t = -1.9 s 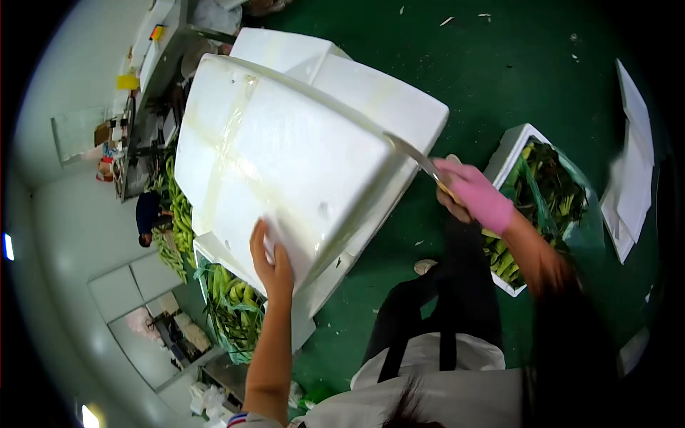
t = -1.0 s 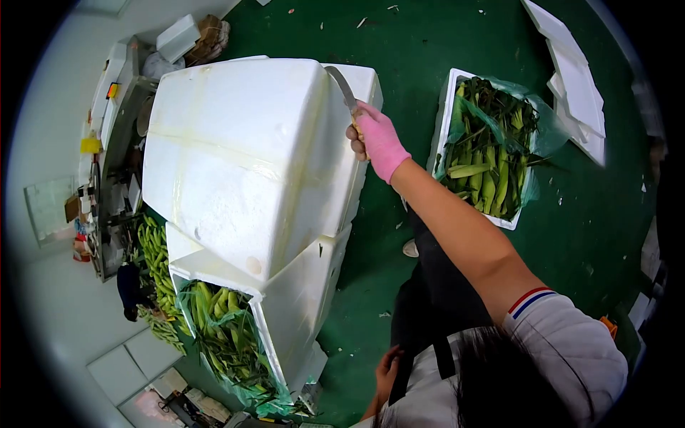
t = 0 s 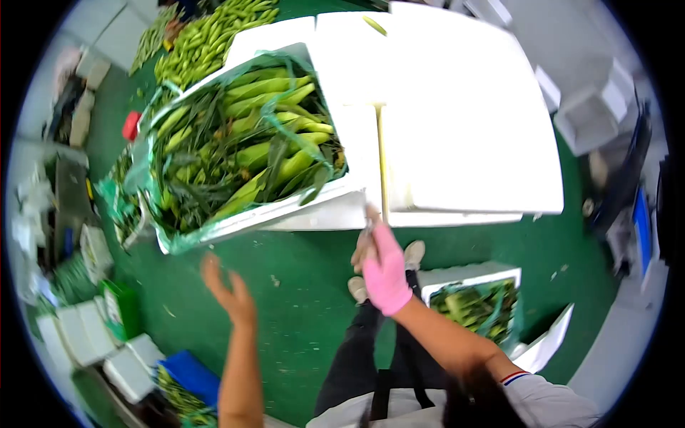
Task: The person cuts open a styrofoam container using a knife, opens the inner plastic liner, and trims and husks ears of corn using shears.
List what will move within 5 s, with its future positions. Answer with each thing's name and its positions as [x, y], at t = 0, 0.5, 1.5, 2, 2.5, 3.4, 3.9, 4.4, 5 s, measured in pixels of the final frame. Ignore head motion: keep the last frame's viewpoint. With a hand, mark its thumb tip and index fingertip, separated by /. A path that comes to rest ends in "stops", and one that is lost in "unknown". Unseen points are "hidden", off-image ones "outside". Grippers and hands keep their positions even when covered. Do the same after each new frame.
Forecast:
curved knife: [369, 219] [368, 28] [373, 29] [383, 88] [414, 279] [609, 177] [570, 81] [511, 42] [452, 23]
white styrofoam lid: [476, 112] [476, 112] [476, 112] [476, 112] [476, 112] [518, 100] outside outside outside
left hand: [232, 276]/[214, 259] [180, 209]/[161, 199] [185, 197]/[168, 193] [184, 191]/[175, 190] [167, 188]/[150, 172] [443, 107]/[421, 132] unknown
right hand: [362, 246]/[364, 213] [362, 44]/[366, 35] [368, 41]/[378, 33] [374, 107]/[386, 97] [399, 294]/[406, 284] [606, 182]/[602, 178] [568, 82]/[564, 83] [508, 42]/[507, 39] [448, 22]/[441, 21]

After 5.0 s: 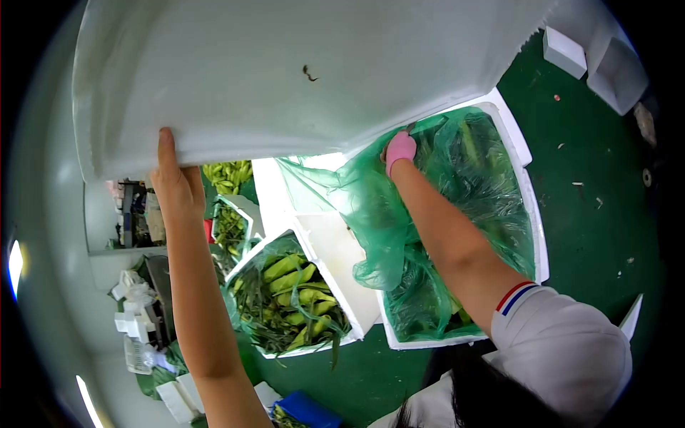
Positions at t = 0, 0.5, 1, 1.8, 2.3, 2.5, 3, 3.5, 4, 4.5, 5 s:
curved knife: [409, 129] [339, 207] [602, 318] [574, 350] [519, 263] [529, 195] [500, 215] [409, 309] [461, 227] outside [257, 418]
white styrofoam lid: [300, 70] [162, 45] [596, 294] hidden hidden hidden hidden hidden hidden hidden hidden
green plastic liner: [439, 214] [439, 214] [439, 214] [445, 220] [437, 203] [454, 237] [414, 367] [391, 366] [303, 416] [352, 419] [301, 411]
left hand: [161, 131]/[169, 122] [35, 184]/[49, 166] [431, 235]/[434, 220] [442, 298]/[427, 274] [418, 227]/[413, 215] [477, 288]/[474, 269] outside/[354, 422] outside outside outside outside
right hand: [403, 132]/[395, 135] [338, 234]/[340, 239] [584, 329]/[593, 323] [554, 359]/[555, 350] [513, 292]/[510, 277] [529, 230]/[525, 215] [496, 249]/[491, 234] [403, 328]/[422, 317] [443, 249]/[456, 238] outside outside/[264, 424]

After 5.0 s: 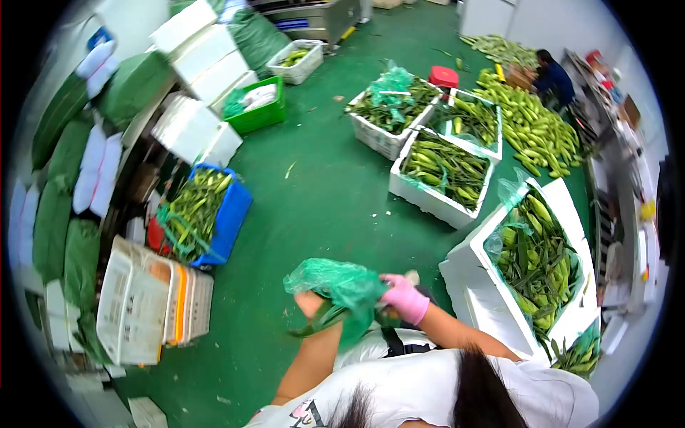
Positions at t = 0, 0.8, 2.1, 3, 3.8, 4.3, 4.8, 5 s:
green plastic liner: [340, 289] [415, 58] [393, 94] stops
left hand: [306, 271]/[326, 274] [313, 141]/[314, 144] [428, 133]/[424, 140] [324, 121]/[330, 122] [293, 69]/[293, 72] [331, 30]/[331, 33] [376, 12]/[374, 13] [388, 13]/[387, 13]
right hand: [375, 295]/[373, 282] [406, 26]/[406, 25] [532, 198]/[530, 202] [383, 124]/[382, 129] [358, 104]/[360, 107] [364, 29]/[365, 32] [376, 57]/[376, 59] [390, 40]/[390, 44]

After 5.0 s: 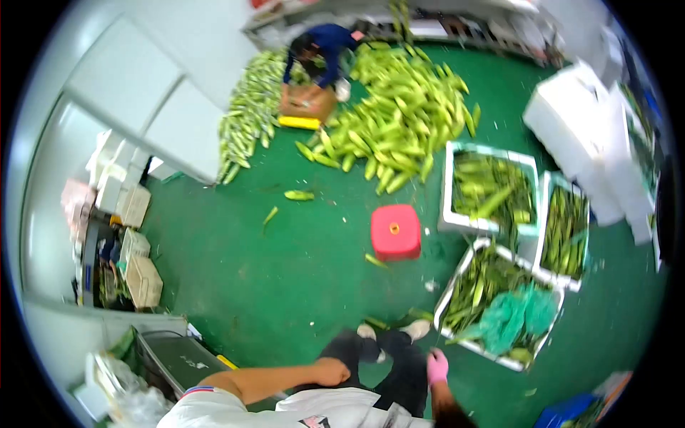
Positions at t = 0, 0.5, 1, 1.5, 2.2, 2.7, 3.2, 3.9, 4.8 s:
white basket of corn husks: [499, 305] [499, 305] [499, 305] [499, 305] [499, 305] [499, 305] [499, 305] [483, 305] [482, 307]
short corn husk scrap: [376, 260] [376, 260] [365, 305] [366, 303] hidden hidden hidden hidden hidden
leafy corn husk scrap: [417, 315] [417, 315] [421, 282] [365, 295] hidden hidden hidden hidden hidden
narrow corn husk strip: [377, 323] [377, 323] [377, 323] [361, 312] hidden hidden hidden hidden hidden
left hand: [344, 375]/[341, 377] [375, 271]/[383, 262] [368, 299]/[367, 300] [367, 302]/[372, 305] [320, 285]/[325, 279] [495, 173]/[514, 174] [538, 293]/[534, 305] [464, 260]/[472, 266] [467, 206]/[473, 206]
right hand: [430, 354]/[432, 350] [412, 312]/[422, 304] [422, 285]/[424, 281] [367, 304]/[372, 301] [480, 291]/[497, 287] [453, 312]/[458, 307] [476, 284]/[479, 284] [459, 270]/[464, 277] [437, 266]/[438, 277]

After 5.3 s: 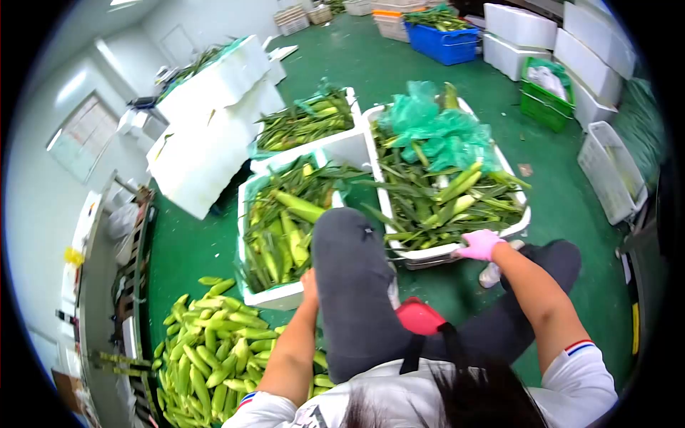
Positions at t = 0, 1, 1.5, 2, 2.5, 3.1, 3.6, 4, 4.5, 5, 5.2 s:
green plastic liner: [437, 128] [450, 118] [452, 133] [453, 108] [455, 137] [457, 132] stops
pruning shears: hidden [449, 181] [449, 181] [451, 187] [467, 235] [485, 150] [465, 198] [455, 201] [493, 214] [450, 177] [455, 187]
left hand: [327, 277]/[323, 269] [443, 192]/[427, 173] [434, 243]/[425, 238] [445, 147]/[445, 142] [442, 160]/[437, 155] [455, 153]/[463, 158] [429, 206]/[423, 191] [455, 211]/[459, 208] [484, 225]/[483, 225] [446, 201]/[436, 192] [387, 178]/[383, 173]
right hand: [455, 254]/[469, 245] [466, 137]/[456, 121] [458, 146]/[452, 136] [457, 157]/[454, 158] [473, 194]/[472, 195] [464, 140]/[465, 137] [492, 199]/[492, 180] [497, 145]/[472, 125] [500, 141]/[499, 130] [435, 169]/[422, 172] [439, 172]/[424, 174]

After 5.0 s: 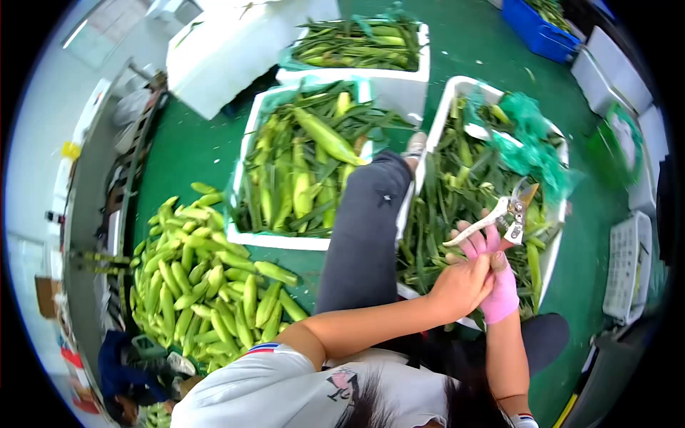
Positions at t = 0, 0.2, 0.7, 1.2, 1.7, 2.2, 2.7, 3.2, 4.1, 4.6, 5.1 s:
pruning shears: [507, 217] [504, 228] [509, 238] [488, 272] [476, 272] [475, 260] [498, 271] [482, 256] [531, 261] [546, 258] [560, 256]
ear of corn: [326, 137] [326, 137] [320, 129] [502, 241] [495, 252] [498, 262] [574, 198] [511, 228] [495, 266] [213, 279] hidden
left hand: [492, 279]/[489, 262] [442, 212]/[441, 199] [332, 122]/[302, 117] [506, 245]/[499, 234] [488, 271]/[485, 238] [501, 264]/[497, 250] [561, 171]/[557, 141] [507, 225]/[499, 201] [464, 288]/[475, 253] [215, 295]/[235, 294] [234, 214]/[231, 206]
right hand: [510, 252]/[486, 216] [506, 236]/[488, 221] [547, 242]/[516, 228] [510, 296]/[531, 262] [513, 298]/[519, 276] [515, 290]/[507, 275] [526, 288]/[542, 263] [503, 274]/[509, 264] [526, 271]/[523, 262] [545, 242]/[541, 243] [556, 249]/[552, 239]

